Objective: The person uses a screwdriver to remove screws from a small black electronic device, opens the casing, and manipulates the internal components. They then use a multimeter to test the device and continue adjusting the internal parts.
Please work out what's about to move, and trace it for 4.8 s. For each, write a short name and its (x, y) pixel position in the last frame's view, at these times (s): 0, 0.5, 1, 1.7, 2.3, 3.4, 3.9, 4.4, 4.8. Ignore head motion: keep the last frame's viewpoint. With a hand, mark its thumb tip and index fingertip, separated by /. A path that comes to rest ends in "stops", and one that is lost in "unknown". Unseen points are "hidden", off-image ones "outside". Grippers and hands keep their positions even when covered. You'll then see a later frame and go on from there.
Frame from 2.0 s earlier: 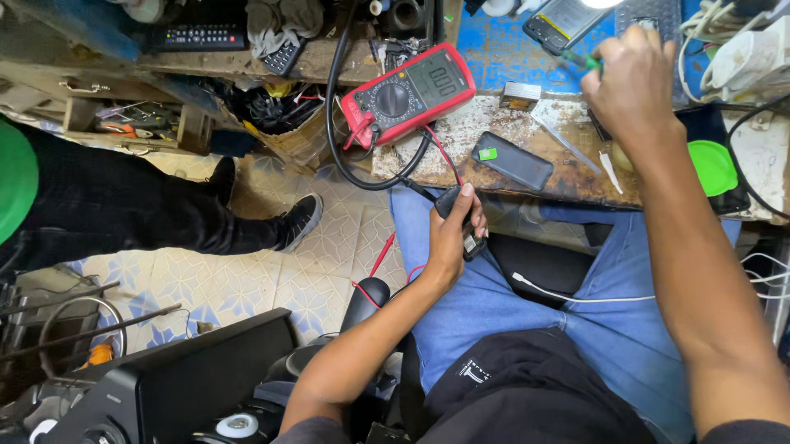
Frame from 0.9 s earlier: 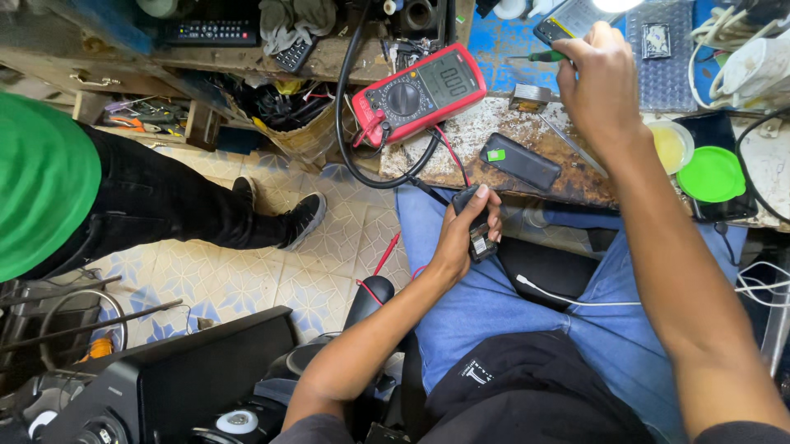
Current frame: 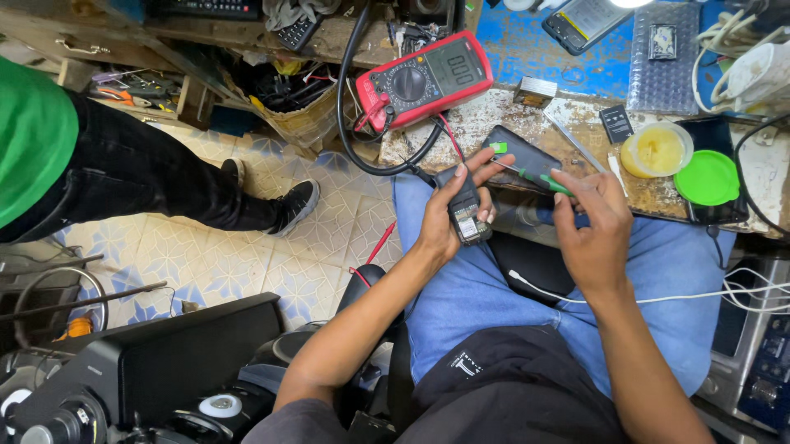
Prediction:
green and black screwdriver: (558, 187) (563, 188) (563, 190) (565, 191) (573, 192) (512, 264) (514, 262) (515, 258) (510, 257)
left hand: (465, 176)/(496, 155) (466, 176)/(499, 157) (471, 177)/(501, 158) (474, 179)/(503, 160) (459, 174)/(491, 148) (439, 166)/(502, 174) (441, 167)/(488, 169) (434, 166)/(479, 160) (434, 165)/(480, 162)
right hand: (563, 200)/(555, 173) (567, 202)/(560, 179) (570, 205)/(562, 181) (573, 206)/(563, 183) (587, 211)/(577, 188) (528, 273)/(519, 265) (512, 272)/(526, 271) (517, 266)/(530, 262) (511, 271)/(526, 260)

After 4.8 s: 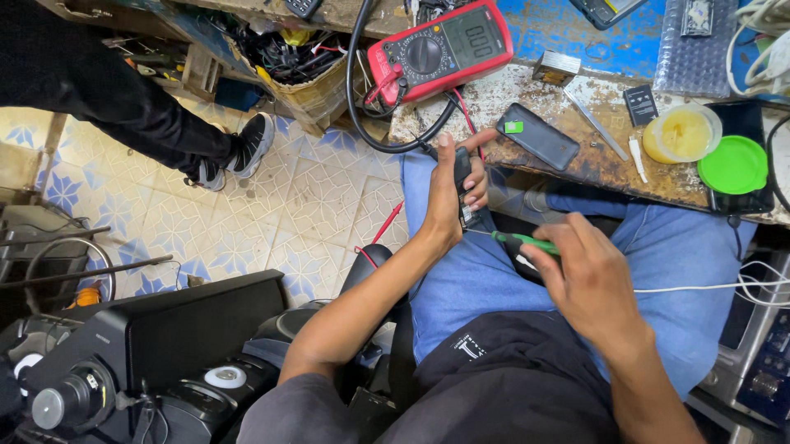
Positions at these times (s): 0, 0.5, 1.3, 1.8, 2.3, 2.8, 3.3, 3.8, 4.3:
small black mobile phone: (464, 189) (465, 189) (471, 193) (476, 194) (476, 194) (480, 195) stops
green and black screwdriver: (523, 241) (524, 238) (608, 166) (550, 121) (574, 129) (592, 138) (597, 142) (604, 141) (614, 138)
left hand: (447, 143)/(495, 141) (443, 144)/(496, 140) (468, 148)/(506, 145) (482, 155)/(508, 147) (484, 155)/(511, 151) (487, 157)/(521, 148) (495, 158)/(530, 142) (498, 157)/(536, 145) (488, 155)/(517, 134)
right hand: (524, 255)/(540, 244) (538, 255)/(546, 242) (610, 162)/(625, 165) (562, 115)/(556, 113) (584, 121)/(582, 123) (622, 134)/(608, 137) (627, 140)/(612, 142) (635, 139)/(618, 142) (645, 135)/(630, 138)

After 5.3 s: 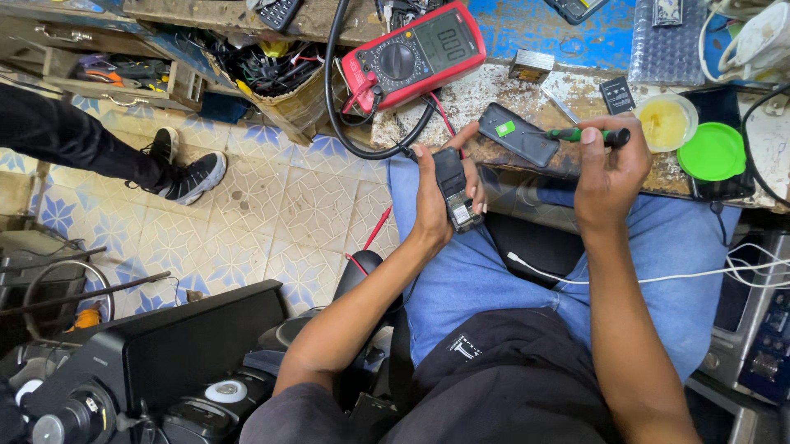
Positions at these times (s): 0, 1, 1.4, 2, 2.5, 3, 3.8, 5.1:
small black mobile phone: (456, 190) (449, 187) (459, 193) (459, 191) (456, 189) (457, 190) (442, 191) (436, 194)
green and black screwdriver: (574, 134) (569, 184) (554, 178) (548, 177) (538, 184) (543, 184) (548, 217) (523, 235)
left hand: (418, 154)/(479, 130) (449, 156)/(484, 137) (480, 172)/(490, 153) (483, 175)/(487, 149) (479, 173)/(478, 148) (472, 162)/(482, 146) (437, 154)/(491, 141) (430, 160)/(475, 143)
right hand: (596, 134)/(587, 136) (606, 185)/(598, 183) (584, 179)/(575, 178) (576, 177)/(568, 176) (553, 190)/(547, 188) (561, 189)/(555, 185) (581, 213)/(574, 212) (546, 232)/(539, 230)

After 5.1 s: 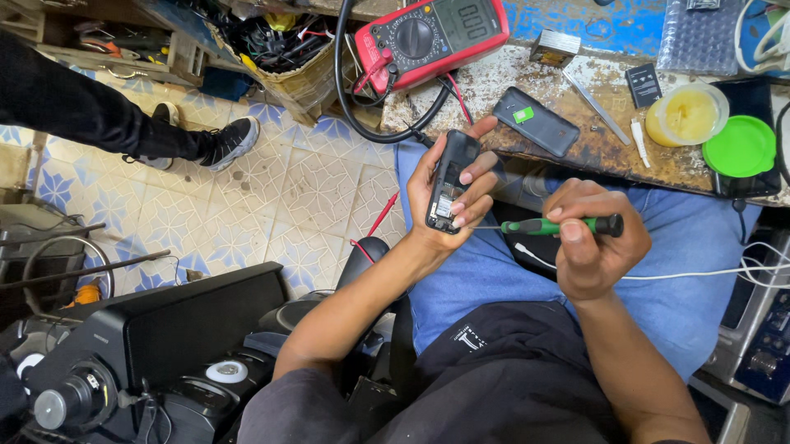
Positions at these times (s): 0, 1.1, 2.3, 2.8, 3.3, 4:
small black mobile phone: (452, 181) (437, 171) (445, 174) (448, 175) (447, 175) (454, 174)
green and black screwdriver: (546, 227) (522, 216) (524, 217) (528, 214) (524, 220) (595, 145)
left hand: (447, 145)/(496, 128) (427, 135)/(471, 116) (438, 140)/(481, 123) (439, 141)/(482, 125) (439, 141)/(481, 124) (449, 144)/(489, 118)
right hand: (571, 225)/(562, 222) (524, 224)/(545, 225) (517, 240)/(533, 212) (531, 231)/(540, 217) (519, 242)/(535, 222) (598, 156)/(599, 151)

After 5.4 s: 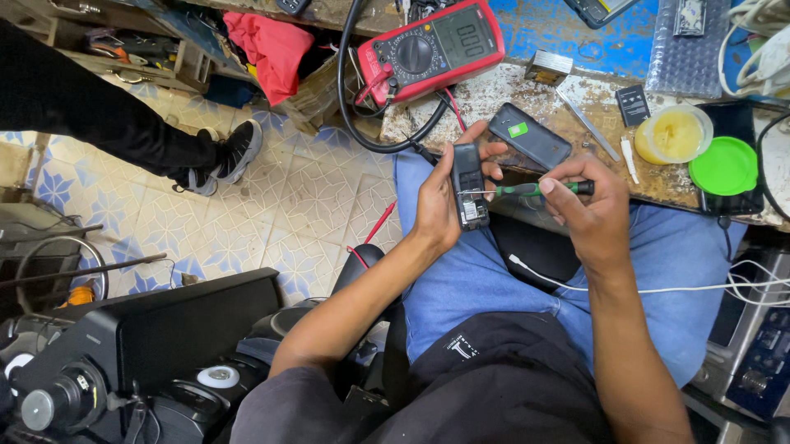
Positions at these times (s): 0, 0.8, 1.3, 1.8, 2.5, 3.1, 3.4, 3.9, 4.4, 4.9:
green and black screwdriver: (528, 190) (527, 191) (527, 191) (528, 199) (527, 203) (528, 216) (529, 213) (528, 215) (582, 177) (566, 152)
left hand: (451, 151)/(485, 130) (452, 152)/(485, 132) (452, 153)/(480, 133) (456, 157)/(474, 133) (450, 157)/(480, 136) (453, 160)/(484, 140) (455, 162)/(487, 142) (456, 160)/(486, 142) (462, 161)/(480, 148) (459, 163)/(481, 160)
right hand: (549, 184)/(549, 183) (547, 183)/(548, 183) (548, 185)/(548, 184) (534, 204)/(539, 196) (537, 214)/(546, 207) (532, 238)/(542, 220) (536, 222)/(546, 214) (530, 232)/(539, 219) (582, 185)/(594, 178) (568, 161)/(569, 152)

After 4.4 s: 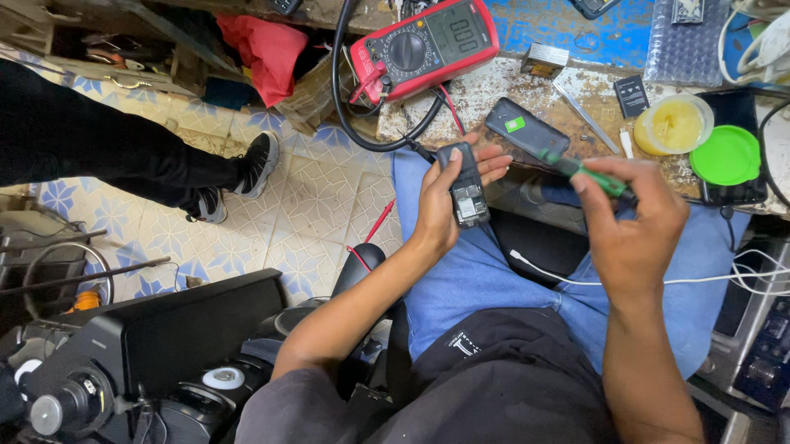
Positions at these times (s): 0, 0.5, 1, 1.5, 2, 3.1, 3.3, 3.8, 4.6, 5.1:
small black mobile phone: (463, 185) (466, 186) (462, 182) (459, 177) (463, 176) (460, 175) (461, 171) (465, 169) (463, 171) (469, 174)
green and black screwdriver: (580, 171) (564, 146) (567, 147) (560, 171) (560, 172) (556, 176) (557, 184) (550, 189) (536, 190) (542, 185)
left hand: (459, 158)/(477, 144) (456, 160)/(478, 156) (460, 156)/(481, 154) (478, 160)/(489, 162) (482, 162)/(493, 167) (447, 150)/(486, 162) (448, 152)/(492, 148) (461, 154)/(495, 138) (459, 155)/(491, 141) (468, 158)/(499, 146)
right hand: (580, 180)/(592, 172) (566, 155)/(567, 147) (575, 157)/(575, 152) (581, 173)/(581, 173) (580, 176)/(579, 174) (569, 187)/(571, 184) (575, 196)/(578, 191) (562, 197)/(561, 196) (543, 204)/(553, 196) (551, 188)/(574, 203)

